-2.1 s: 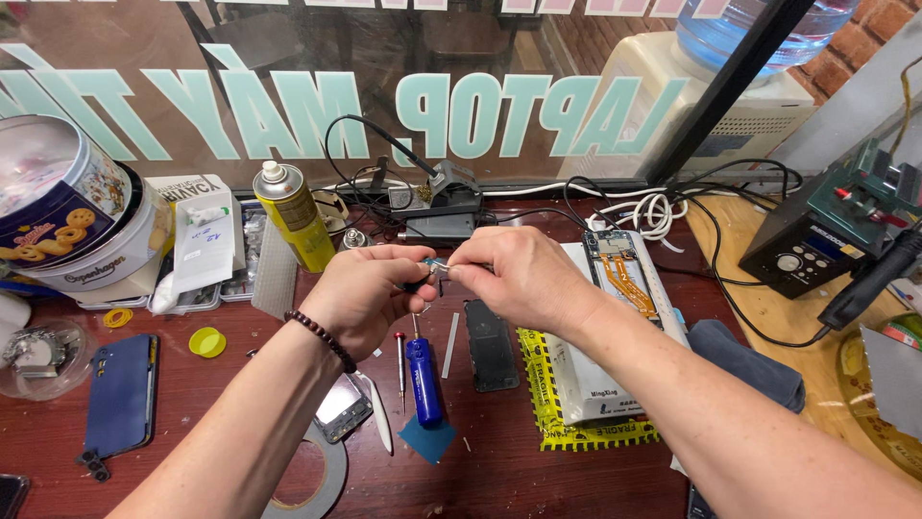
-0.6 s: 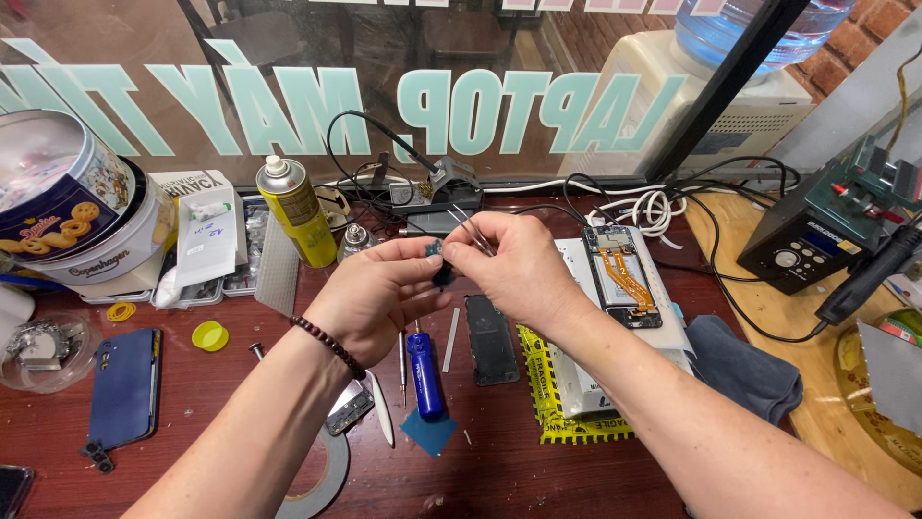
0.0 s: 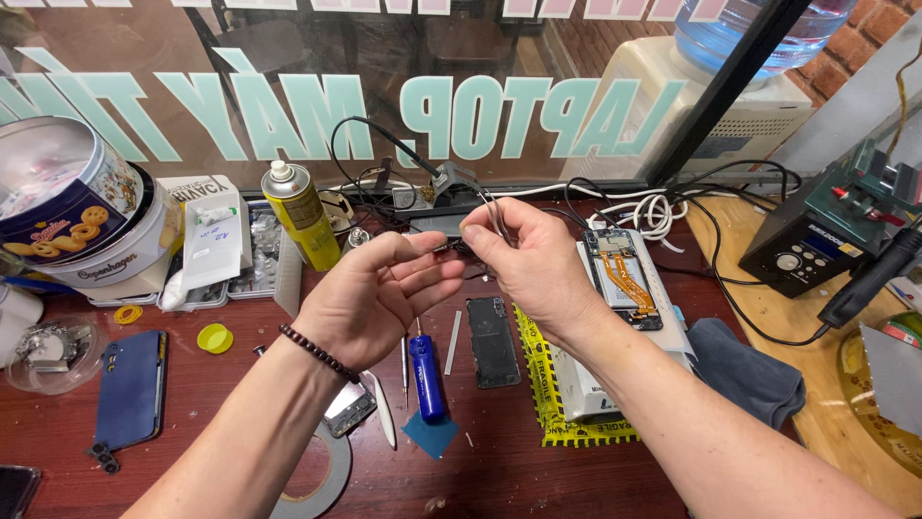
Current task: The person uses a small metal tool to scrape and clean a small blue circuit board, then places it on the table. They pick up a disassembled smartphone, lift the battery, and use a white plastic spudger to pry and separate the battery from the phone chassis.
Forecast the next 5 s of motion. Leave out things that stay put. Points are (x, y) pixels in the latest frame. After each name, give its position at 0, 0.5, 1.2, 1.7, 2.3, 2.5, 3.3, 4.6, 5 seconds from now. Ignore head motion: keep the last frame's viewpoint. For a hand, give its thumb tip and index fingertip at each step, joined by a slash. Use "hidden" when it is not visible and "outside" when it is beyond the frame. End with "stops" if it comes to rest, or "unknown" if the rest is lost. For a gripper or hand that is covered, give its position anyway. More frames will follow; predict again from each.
small blue circuit board: (449, 247) (445, 238) (441, 238) (428, 231) (428, 233) (429, 233) (436, 236) (434, 251) (434, 252)
metal tweezers: (497, 221) (492, 232) (484, 245) (456, 254) (453, 256) (454, 256) (458, 260) (457, 269) (457, 271)
left hand: (413, 244)/(434, 242) (439, 255)/(442, 232) (440, 252)/(439, 237) (431, 247)/(425, 235) (429, 248)/(425, 238) (429, 248)/(429, 239) (429, 251)/(433, 244) (430, 267)/(434, 254) (429, 268)/(430, 252)
right hand: (470, 232)/(464, 231) (464, 242)/(457, 241) (466, 246)/(454, 236) (465, 262)/(445, 256) (464, 266)/(445, 259) (465, 266)/(445, 259) (464, 269)/(448, 264) (467, 275)/(451, 265) (466, 278)/(449, 266)

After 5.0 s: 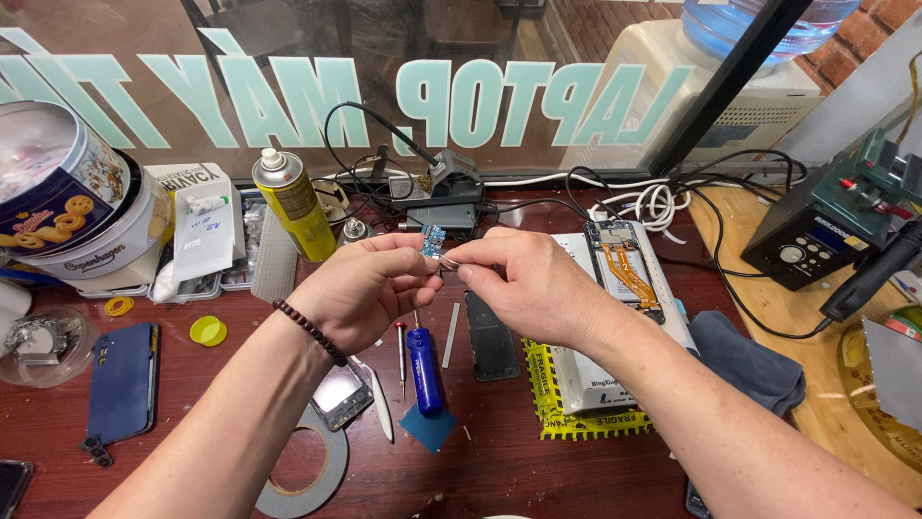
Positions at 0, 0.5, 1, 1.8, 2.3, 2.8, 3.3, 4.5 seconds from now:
small blue circuit board: (432, 244) (431, 243) (431, 245) (426, 249) (415, 253) stops
metal tweezers: (455, 264) (456, 261) (454, 264) (448, 267) (434, 271) (431, 265) stops
left hand: (426, 261)/(428, 244) (424, 258)/(428, 244) (424, 260)/(427, 247) (421, 262)/(420, 251) (410, 268)/(409, 257) (403, 267)/(401, 251) (401, 266)/(401, 250) (405, 260)/(406, 255)
right hand: (465, 271)/(447, 258) (465, 267)/(446, 254) (462, 273)/(445, 259) (457, 276)/(437, 264) (446, 279)/(426, 269) stops

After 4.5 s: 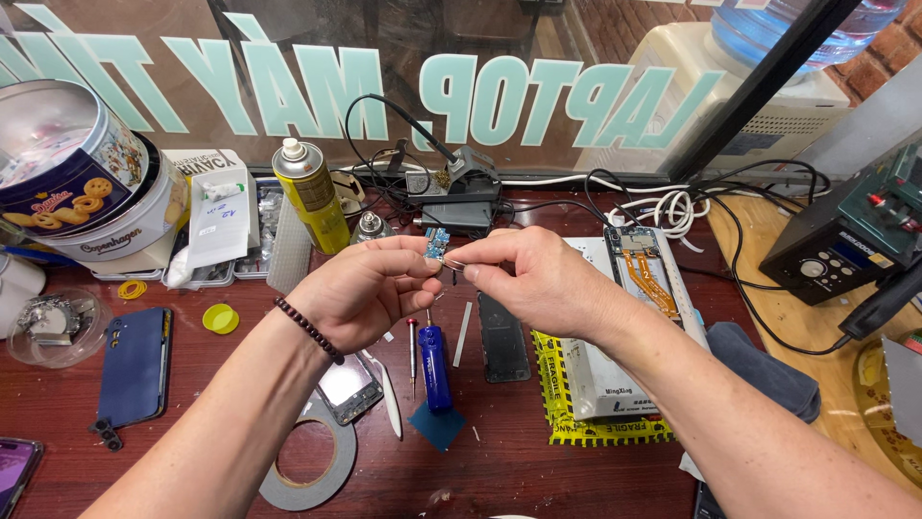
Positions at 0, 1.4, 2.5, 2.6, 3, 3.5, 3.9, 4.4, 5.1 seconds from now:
small blue circuit board: (436, 247) (445, 248) (440, 248) (438, 248) (438, 245) (434, 224) (434, 220) (433, 211) (449, 212)
metal tweezers: (458, 264) (452, 271) (450, 269) (451, 264) (450, 267) (453, 240) (454, 237) (490, 209) (483, 209)
left hand: (425, 259)/(426, 254) (433, 250)/(439, 253) (430, 255)/(430, 255) (429, 255)/(433, 256) (432, 253)/(434, 253) (433, 237)/(432, 236) (430, 230)/(431, 229) (428, 222)/(431, 218) (445, 229)/(445, 221)
right hand: (468, 273)/(448, 262) (470, 276)/(461, 270) (466, 273)/(457, 266) (468, 272)/(458, 267) (461, 271)/(449, 266) (466, 249)/(460, 243) (472, 244)/(465, 238) (465, 223)/(458, 216) (467, 229)/(472, 237)

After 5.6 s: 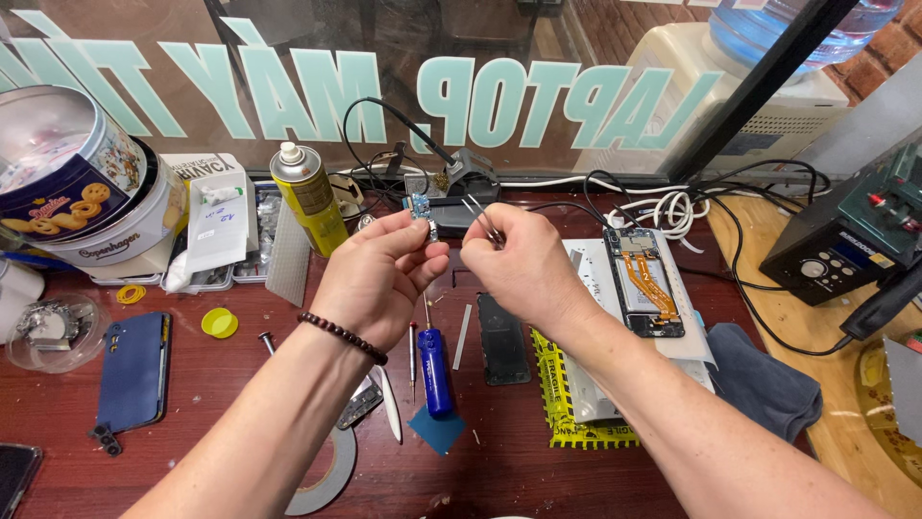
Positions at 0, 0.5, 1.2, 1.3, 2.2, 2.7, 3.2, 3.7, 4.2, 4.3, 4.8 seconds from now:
small blue circuit board: (421, 211) (428, 210) (432, 215) (429, 217) (432, 218) (449, 222) (468, 235) (457, 225) stops
metal tweezers: (483, 219) (495, 217) (467, 227) (461, 233) (461, 241) (498, 215) (493, 216) (499, 221) (476, 232) stops
left hand: (420, 224)/(422, 218) (424, 223)/(432, 213) (434, 230)/(427, 221) (435, 231)/(424, 225) (437, 235)/(431, 229) (446, 237)/(442, 228) (461, 250)/(463, 240) (454, 237)/(454, 236) (439, 231)/(452, 236) stops
right hand: (473, 239)/(478, 247) (478, 231)/(464, 202) (474, 236)/(460, 221) (472, 240)/(458, 220) (471, 246)/(458, 228) (472, 232)/(470, 229) (478, 247)/(490, 246) (485, 241)/(488, 249) (477, 239)/(459, 235) stops

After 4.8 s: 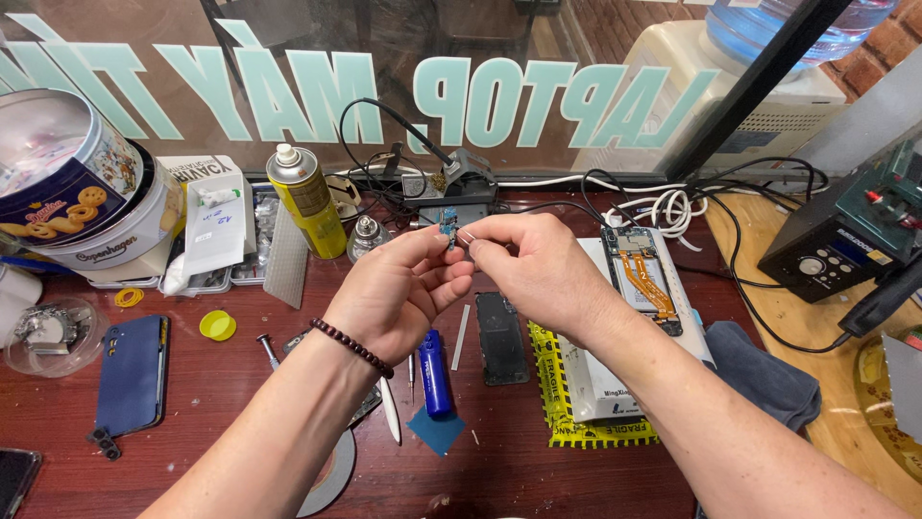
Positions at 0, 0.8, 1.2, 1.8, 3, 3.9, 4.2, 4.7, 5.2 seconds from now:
metal tweezers: (471, 238) (499, 225) (495, 225) (472, 225) (478, 252) (464, 249) (466, 221) (466, 229) (463, 233)
left hand: (438, 232)/(445, 238) (441, 237)/(444, 240) (453, 237)/(453, 239) (434, 231)/(444, 217) (429, 233)/(426, 215) (435, 245)/(437, 229) (427, 228)/(436, 233) (439, 233)/(450, 235) (436, 231)/(448, 227)
right hand: (472, 243)/(460, 238) (478, 237)/(472, 237) (476, 244)/(471, 243) (486, 237)/(473, 230) (475, 257)/(458, 237) (476, 253)/(463, 240) (476, 229)/(468, 210) (476, 237)/(465, 219) (473, 241)/(460, 227)

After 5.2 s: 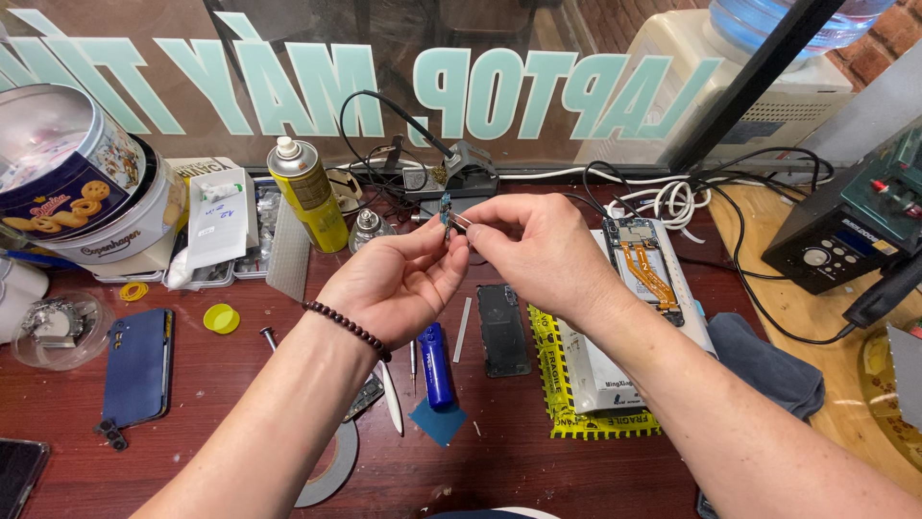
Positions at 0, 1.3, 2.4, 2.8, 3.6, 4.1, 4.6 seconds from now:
small blue circuit board: (445, 213) (440, 221) (466, 221) (466, 218) (458, 208) (460, 212) (469, 214)
metal tweezers: (464, 223) (466, 231) (494, 215) (494, 212) (520, 200) (511, 204) (509, 204)
left hand: (437, 222)/(449, 218) (445, 227)/(454, 234) (462, 233)/(464, 237) (463, 230)/(463, 235) (453, 220)/(456, 218) (456, 223)/(458, 224) (464, 226)/(464, 229)
right hand: (474, 231)/(461, 218) (471, 236)/(463, 233) (485, 241)/(496, 238) (484, 236)/(501, 237) (481, 225)/(488, 178) (478, 224)/(484, 181) (481, 228)/(485, 193)

